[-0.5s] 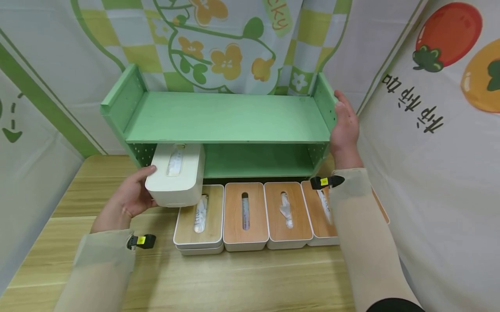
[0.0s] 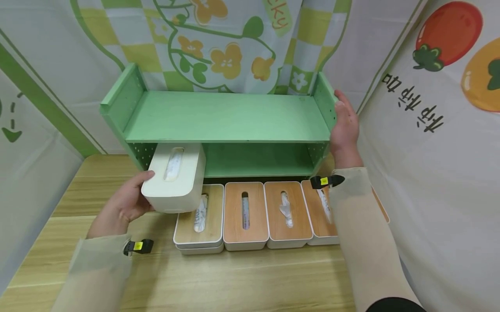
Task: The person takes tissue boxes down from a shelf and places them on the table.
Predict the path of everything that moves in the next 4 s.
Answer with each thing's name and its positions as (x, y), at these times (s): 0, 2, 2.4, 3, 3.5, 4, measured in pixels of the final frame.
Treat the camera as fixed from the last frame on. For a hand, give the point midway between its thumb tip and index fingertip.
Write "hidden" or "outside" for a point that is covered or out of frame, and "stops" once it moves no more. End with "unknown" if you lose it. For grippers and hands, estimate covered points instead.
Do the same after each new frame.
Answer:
white tissue box: (174, 175) (141, 212) (146, 215) (153, 218) stops
left hand: (155, 171) (120, 215) (128, 216) (134, 216) (136, 216) (135, 221)

